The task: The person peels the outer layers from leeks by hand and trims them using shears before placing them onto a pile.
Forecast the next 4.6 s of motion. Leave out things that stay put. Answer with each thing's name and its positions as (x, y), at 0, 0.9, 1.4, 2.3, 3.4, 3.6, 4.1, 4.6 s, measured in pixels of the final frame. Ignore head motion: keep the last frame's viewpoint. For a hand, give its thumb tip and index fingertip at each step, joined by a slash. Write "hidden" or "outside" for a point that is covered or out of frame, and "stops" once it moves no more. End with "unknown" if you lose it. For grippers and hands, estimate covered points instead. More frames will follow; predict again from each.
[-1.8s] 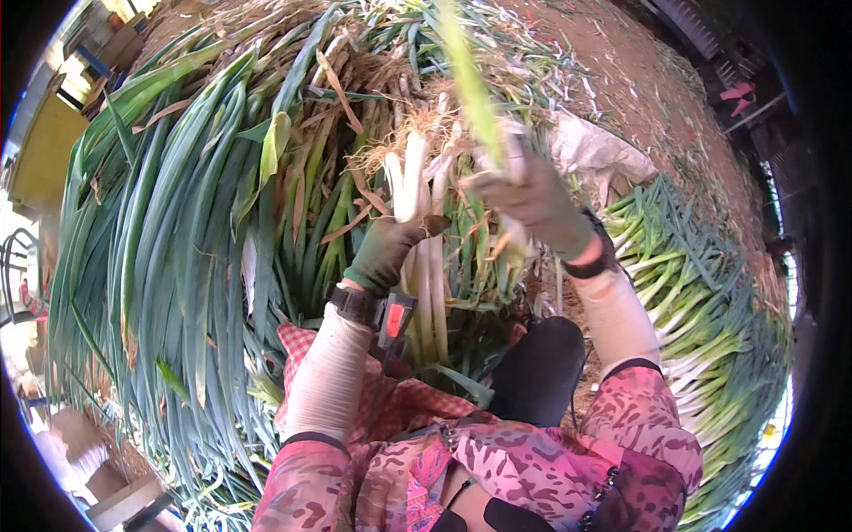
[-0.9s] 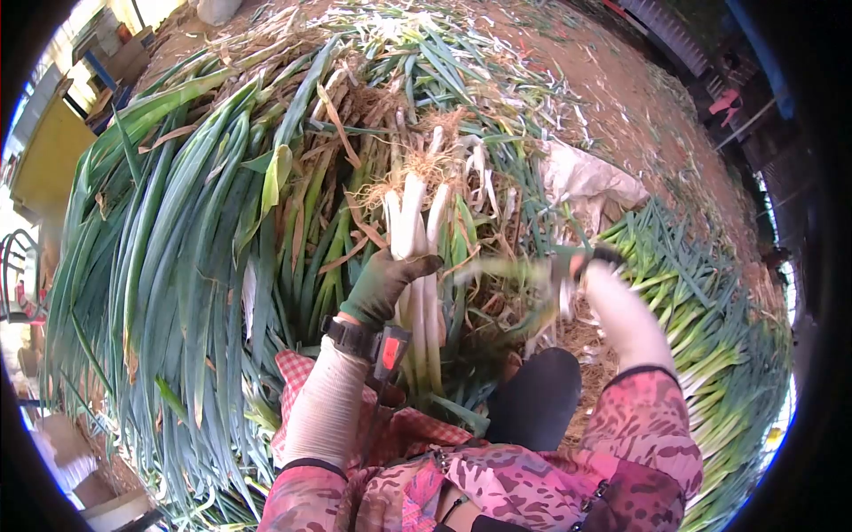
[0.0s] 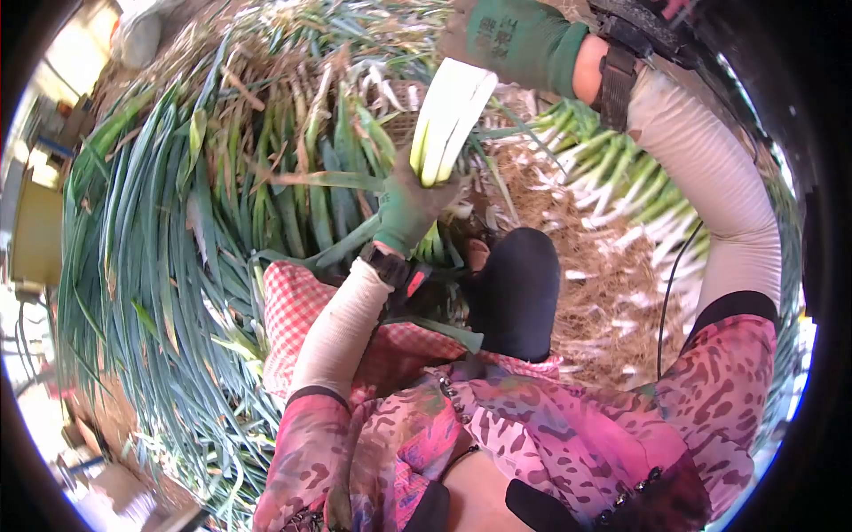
bunch of peeled leeks: (435, 157) (655, 83) (727, 241) (737, 342) hidden hidden hidden hidden
trimming tool with orange hose: hidden hidden hidden hidden hidden (585, 326) (550, 253) (363, 139)
left hand: (463, 186)/(434, 143) (526, 188)/(515, 154) unknown
right hand: (471, 46)/(471, 44) (768, 101)/(770, 88) unknown

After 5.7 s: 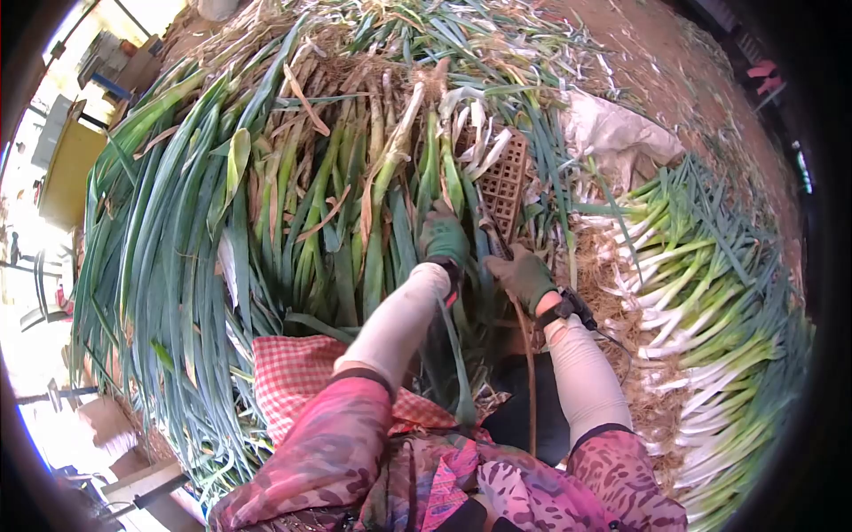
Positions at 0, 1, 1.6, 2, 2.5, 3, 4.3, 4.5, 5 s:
trimming tool with orange hose: (495, 239) (468, 202) (466, 211) (473, 294) (481, 247) (475, 264) (467, 215) (445, 204) (448, 194)
leek: (453, 186) (427, 239) (420, 241) (424, 242) (433, 214) stops
leek: (429, 180) (429, 180) (429, 180) (429, 180) (423, 213) (435, 228) (455, 254) (458, 262) (460, 261)
left hand: (463, 235)/(439, 209) (428, 255)/(437, 260) (439, 264)/(442, 279) (441, 260)/(442, 274) (438, 247)/(426, 227) (431, 235)/(450, 242) (460, 286)/(460, 295) (463, 296)/(462, 299) (461, 296)/(458, 300)
right hand: (493, 260)/(515, 255) (467, 224)/(482, 215) (468, 240)/(488, 226) (484, 329)/(500, 312) (479, 273)/(500, 268) (483, 311)/(491, 287) (476, 249)/(491, 235) (460, 233)/(478, 220) (455, 223)/(471, 213)

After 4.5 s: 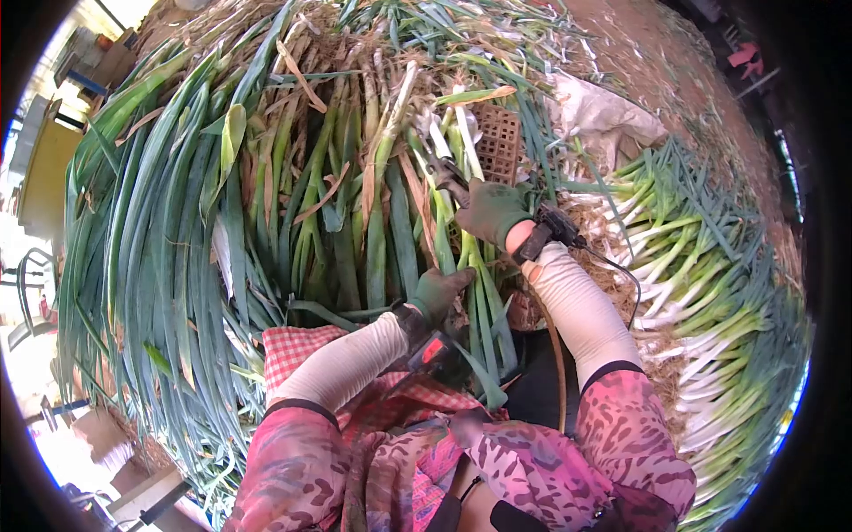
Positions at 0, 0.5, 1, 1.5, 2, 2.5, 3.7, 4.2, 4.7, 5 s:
trimming tool with orange hose: (450, 180) (453, 170) (462, 195) (464, 214) (448, 263) (471, 212) (470, 158) (467, 197) (455, 227) (453, 236)
leek: (466, 237) (465, 237) (454, 178) (454, 178) (454, 178) hidden hidden hidden hidden hidden
leek: (379, 166) (379, 166) (376, 170) (429, 172) (409, 179) (442, 181) (462, 223) (476, 198) stops
left hand: (471, 271)/(468, 275) (468, 271)/(463, 277) (381, 213)/(360, 198) (423, 217)/(413, 204) (405, 223)/(387, 216) (440, 209)/(432, 206) (461, 267)/(460, 263) (424, 216)/(397, 205) (390, 197)/(372, 192) (412, 204)/(395, 185)
right hand: (467, 208)/(482, 195) (462, 198)/(475, 188) (469, 224)/(484, 215) (461, 245)/(473, 239) (448, 292)/(462, 281) (469, 244)/(483, 235) (473, 189)/(487, 180) (471, 222)/(485, 217) (458, 251)/(472, 243) (450, 258)/(465, 252)

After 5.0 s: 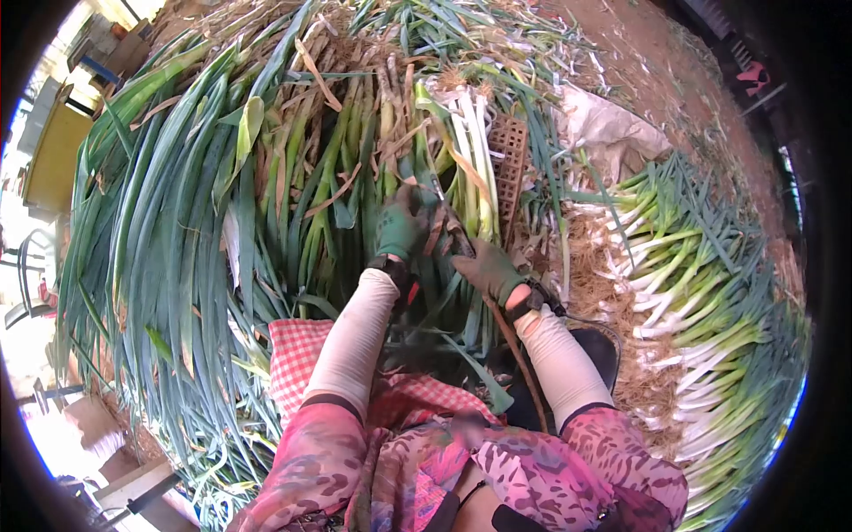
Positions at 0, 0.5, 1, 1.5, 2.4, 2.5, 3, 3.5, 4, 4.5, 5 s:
trimming tool with orange hose: (459, 237) (477, 240) (476, 244) (470, 287) (485, 187) (494, 195) (505, 286) (482, 250) (474, 266) (479, 182) (485, 188)
thick leek: (389, 166) (389, 147) (430, 168) (429, 189) (461, 220) (459, 221) (463, 221) (469, 193) (469, 193) hidden hidden
leek: hidden hidden (357, 158) (357, 158) (357, 158) (357, 158) (357, 158) (361, 162) (431, 202) (460, 217) (470, 222)
left hand: (421, 205)/(404, 186) (404, 161)/(383, 153) (444, 189)/(428, 182) (420, 214)/(414, 211) (454, 242)/(449, 227) (455, 246)/(449, 229) (463, 254)/(469, 243) (364, 192)/(343, 182) (417, 218)/(413, 215) (441, 243)/(438, 235) (452, 248)/(453, 245)
right hand: (456, 258)/(471, 254) (473, 266)/(481, 262) (470, 265)/(477, 265) (471, 324)/(483, 312) (481, 213)/(495, 207) (491, 221)/(503, 218) (512, 322)/(523, 309) (488, 279)/(501, 270) (476, 300)/(488, 290) (479, 215)/(493, 210) (491, 217)/(507, 210)

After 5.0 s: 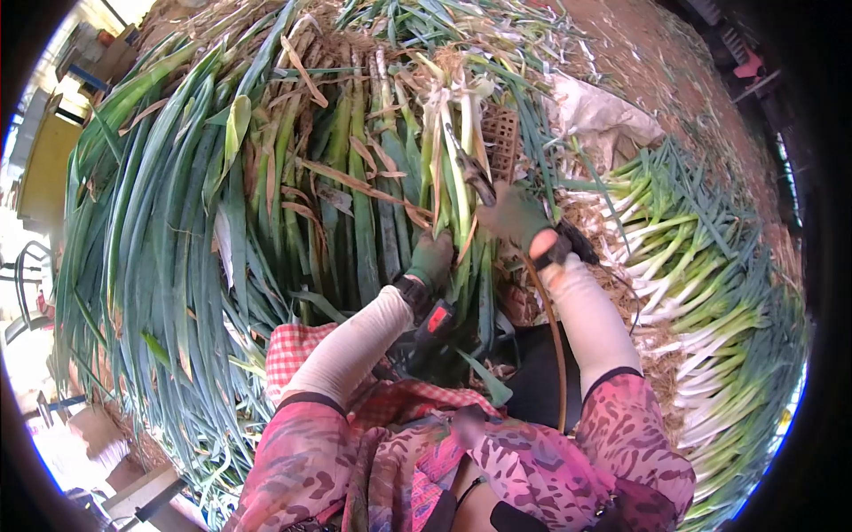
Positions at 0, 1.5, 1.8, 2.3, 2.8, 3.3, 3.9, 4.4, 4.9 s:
trimming tool with orange hose: (477, 178) (471, 212) (459, 215) (462, 209) (473, 223) (474, 238) (468, 215) (471, 232) (455, 138)
leek: (462, 213) (463, 177) (463, 177) hidden hidden hidden hidden hidden hidden
leek: (391, 140) (416, 162) (409, 161) (434, 150) (436, 156) (436, 159) (426, 170) (421, 170) (433, 182)
left hand: (446, 240)/(446, 236) (443, 230)/(433, 215) (417, 208)/(405, 194) (443, 194)/(445, 185) (436, 203)/(437, 194) (432, 203)/(434, 191) (435, 190)/(428, 190) (429, 187)/(428, 187) (444, 202)/(430, 198)
right hand: (484, 207)/(499, 200) (473, 241)/(486, 235) (466, 246)/(481, 237) (465, 240)/(481, 232) (478, 256)/(496, 248) (482, 277)/(489, 253) (473, 250)/(489, 242) (473, 262)/(491, 257) (458, 158)/(473, 159)

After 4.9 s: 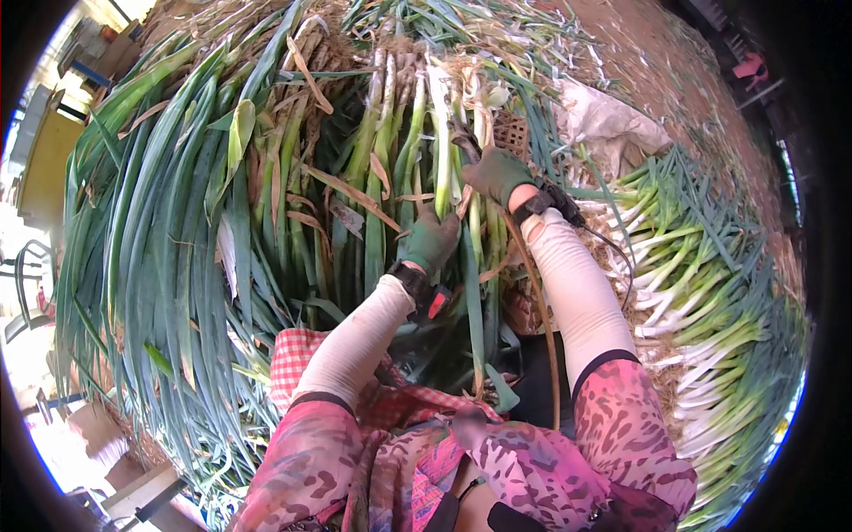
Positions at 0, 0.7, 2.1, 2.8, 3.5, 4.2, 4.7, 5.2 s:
trimming tool with orange hose: (467, 149) (476, 199) (456, 136) (457, 224) (469, 218) (492, 187) (456, 118) (479, 143)
leek: (443, 193) (432, 175) (432, 175) (432, 175) hidden hidden hidden hidden
leek: (361, 156) (361, 156) (361, 156) (369, 160) (421, 170) (457, 183) (466, 181) (468, 172)
left hand: (455, 214)/(439, 208) (408, 190)/(397, 188) (421, 196)/(414, 186) (378, 176)/(356, 177) (401, 176)/(402, 191) (445, 218)/(445, 206) (462, 229)/(460, 213) (467, 207)/(451, 210)
right hand: (470, 170)/(485, 171) (479, 226)/(493, 224) (459, 167)/(476, 164) (465, 251)/(481, 245) (472, 257)/(486, 249) (497, 221)/(514, 215) (463, 140)/(477, 137) (488, 174)/(501, 165)

